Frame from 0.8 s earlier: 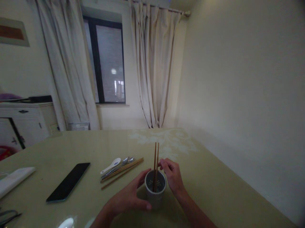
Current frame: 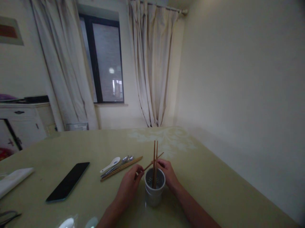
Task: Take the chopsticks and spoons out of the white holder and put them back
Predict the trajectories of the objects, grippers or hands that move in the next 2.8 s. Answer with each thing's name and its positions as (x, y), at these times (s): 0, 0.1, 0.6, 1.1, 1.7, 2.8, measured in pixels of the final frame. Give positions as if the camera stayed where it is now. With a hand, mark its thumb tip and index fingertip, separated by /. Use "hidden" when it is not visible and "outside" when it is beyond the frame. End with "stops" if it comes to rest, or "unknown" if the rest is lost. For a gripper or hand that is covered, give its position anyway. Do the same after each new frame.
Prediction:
wooden chopstick: (149, 165) (150, 165) (180, 152) (160, 163) (158, 165) (158, 165)
wooden chopstick: hidden hidden hidden (126, 168) (156, 162) (161, 166)
wooden chopstick: hidden hidden hidden hidden (123, 170) (148, 164)
left hand: (143, 171)/(143, 174) (145, 172)/(145, 174) (120, 170)/(122, 168) (124, 171)/(126, 172) (136, 168)/(139, 168) (145, 170)/(146, 167)
right hand: (153, 161)/(153, 168) (154, 161)/(153, 167) (187, 145)/(185, 145) (164, 153)/(161, 158) (162, 153)/(161, 157) (157, 159)/(155, 163)

